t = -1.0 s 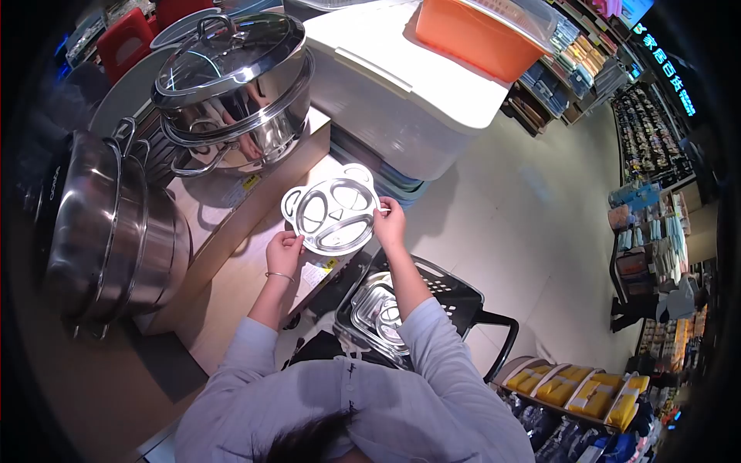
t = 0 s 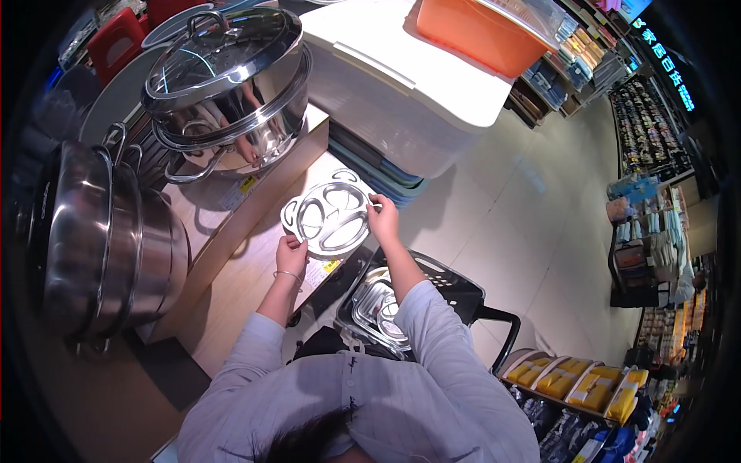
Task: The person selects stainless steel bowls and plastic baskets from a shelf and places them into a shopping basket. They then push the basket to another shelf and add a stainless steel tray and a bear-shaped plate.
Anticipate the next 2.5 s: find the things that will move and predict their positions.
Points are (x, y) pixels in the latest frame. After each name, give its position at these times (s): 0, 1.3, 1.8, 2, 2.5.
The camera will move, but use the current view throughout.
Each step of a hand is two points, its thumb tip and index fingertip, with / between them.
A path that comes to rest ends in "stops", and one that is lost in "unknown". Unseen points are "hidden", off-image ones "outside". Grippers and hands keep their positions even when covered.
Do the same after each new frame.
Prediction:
bear-shaped stainless steel plate: (331, 215) (406, 318) (400, 318) stops
left hand: (307, 239)/(298, 239) (381, 318)/(375, 314) (382, 312)/(376, 311) stops
right hand: (369, 206)/(372, 197) (414, 314)/(412, 316) (412, 331)/(416, 333) (412, 329)/(418, 332) (417, 327)/(419, 329)

